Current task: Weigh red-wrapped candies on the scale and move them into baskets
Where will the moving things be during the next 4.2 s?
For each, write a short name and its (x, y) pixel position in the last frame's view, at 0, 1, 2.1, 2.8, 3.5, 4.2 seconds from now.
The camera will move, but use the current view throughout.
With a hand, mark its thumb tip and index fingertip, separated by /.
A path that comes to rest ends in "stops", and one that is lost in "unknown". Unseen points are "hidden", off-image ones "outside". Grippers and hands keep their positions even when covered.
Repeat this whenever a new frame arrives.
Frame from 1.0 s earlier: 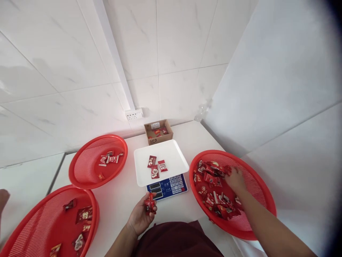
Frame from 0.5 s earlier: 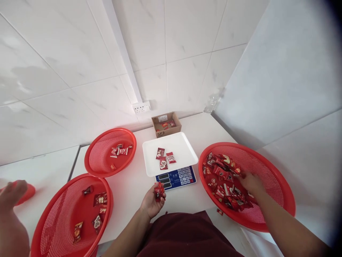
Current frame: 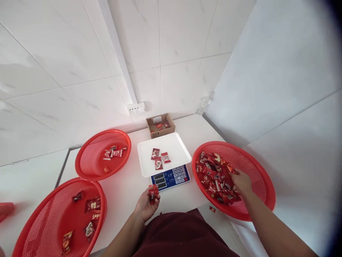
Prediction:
large red basket of candies: (233, 180) (233, 183) (234, 183) (235, 183) (242, 185) (242, 183)
small dark red candy: (153, 196) (146, 198) (151, 153) stops
small orange-red candy: (155, 188) (146, 191) hidden (139, 192) (146, 189) (155, 185)
left hand: (153, 186)/(157, 187) (147, 189)/(149, 189) (153, 152)/(153, 154) (142, 189)/(144, 195) (149, 188)/(150, 193) (155, 186)/(159, 183)

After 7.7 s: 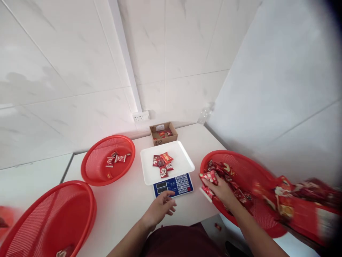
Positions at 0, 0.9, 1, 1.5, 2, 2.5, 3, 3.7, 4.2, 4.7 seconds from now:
red mesh basket: (108, 160) (108, 160) (108, 160) (108, 160) (108, 160) (109, 160) (111, 175) (92, 225) (33, 251) (9, 241)
red mesh basket: (49, 225) (49, 225) (49, 225) (49, 225) (49, 225) (49, 225) (49, 225) (71, 173) (106, 168) (109, 169)
red packet with white lettering: hidden (177, 204) (173, 197) (174, 213) (218, 188) (214, 188) stops
red packet with white edge: hidden (183, 225) (181, 216) (187, 227) (215, 197) (213, 198) stops
left hand: (176, 200)/(175, 194) (174, 199)/(173, 194) (172, 199)/(171, 196) (176, 214)/(175, 204) (106, 179)/(91, 179) (103, 175)/(87, 178) (91, 185)/(73, 182) (71, 203)/(82, 187) (74, 196)/(86, 187) unknown

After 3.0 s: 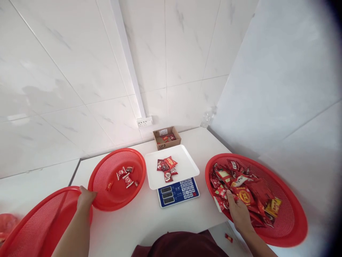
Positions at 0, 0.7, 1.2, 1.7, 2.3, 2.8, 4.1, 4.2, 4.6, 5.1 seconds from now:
red mesh basket: (117, 179) (98, 231) (47, 251) (35, 230) stops
red mesh basket: (48, 227) (81, 176) (112, 172) (115, 173) (120, 175) stops
small dark red candy: (160, 162) (160, 162) (160, 162) (160, 162) (160, 162) (160, 163) (112, 178) stops
dark red candy packet: (161, 166) (161, 166) (161, 166) (161, 166) (161, 166) hidden (164, 165) (162, 164) (128, 162) (115, 190)
left hand: (98, 189)/(80, 186) (78, 207)/(90, 191) (82, 200)/(93, 191) unknown

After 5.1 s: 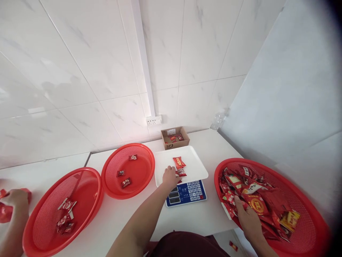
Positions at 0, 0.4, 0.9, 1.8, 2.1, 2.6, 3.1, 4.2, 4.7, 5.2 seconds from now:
red candy packet with white logo: (176, 177) (148, 165) (125, 174) stops
red and white candy packet: (182, 172) (182, 172) (182, 172) (182, 172) (181, 172) (165, 166) hidden (130, 182) stops
orange-red packet with yellow lettering: (179, 162) (179, 162) (179, 162) (135, 165) (136, 169) stops
red packet with white lettering: (229, 198) (229, 197) (228, 198) (229, 198) (228, 198) (228, 198) (229, 198) (190, 206) (177, 173) (171, 157)
red packet with white edge: (229, 210) (230, 210) (229, 210) (229, 210) (229, 211) (230, 210) (230, 210) (204, 227) (206, 222) (216, 213)
left hand: (180, 178)/(176, 172) (151, 165)/(149, 160) (171, 171)/(179, 163) (138, 161)/(135, 156) (176, 173)/(178, 169) (164, 169)/(167, 167) (135, 175)/(131, 168) (194, 208)/(192, 212) (175, 176)/(176, 177) (148, 179)/(145, 171)
right hand: (234, 195)/(234, 209) (234, 196)/(234, 210) (234, 195)/(235, 210) (234, 196)/(234, 209) (233, 196)/(235, 210) (234, 196)/(235, 209) (234, 196)/(234, 209) (198, 199)/(198, 212) (201, 204)/(198, 207) (217, 203)/(213, 200)

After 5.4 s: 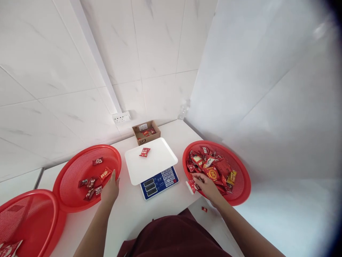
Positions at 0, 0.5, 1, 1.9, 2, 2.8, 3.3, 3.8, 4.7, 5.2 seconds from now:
red packet with white edge: (192, 185) (197, 176) hidden hidden hidden hidden hidden hidden hidden hidden
red candy packet with round logo: hidden hidden (205, 168) (148, 158) stops
small bunch of red candy packets: hidden hidden hidden (151, 198) (152, 198) (190, 177) (199, 186) (175, 196) (118, 220) (135, 204)
large red packet with yellow emblem: (212, 173) (212, 173) (212, 173) (212, 173) (212, 173) (212, 168) (210, 168) (192, 164) (162, 156) (162, 156)
left hand: (118, 178)/(114, 171) (130, 183)/(127, 175) (135, 186)/(133, 178) (160, 196)/(161, 187) (163, 195)/(163, 189) (176, 184)/(171, 186) (179, 191)/(173, 193) (167, 195)/(166, 194) (133, 211)/(134, 209) (137, 196)/(138, 200)
right hand: (194, 178)/(192, 175) (198, 179)/(196, 170) (203, 165)/(203, 166) (156, 179)/(155, 178) (156, 183)/(155, 182) (214, 174)/(213, 170) (211, 169)/(215, 168) unknown

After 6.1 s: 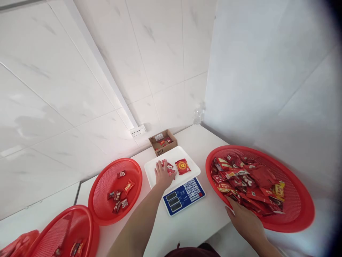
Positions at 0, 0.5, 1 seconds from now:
left hand: (174, 172)/(165, 161) (185, 173)/(181, 162) (180, 187)/(178, 176)

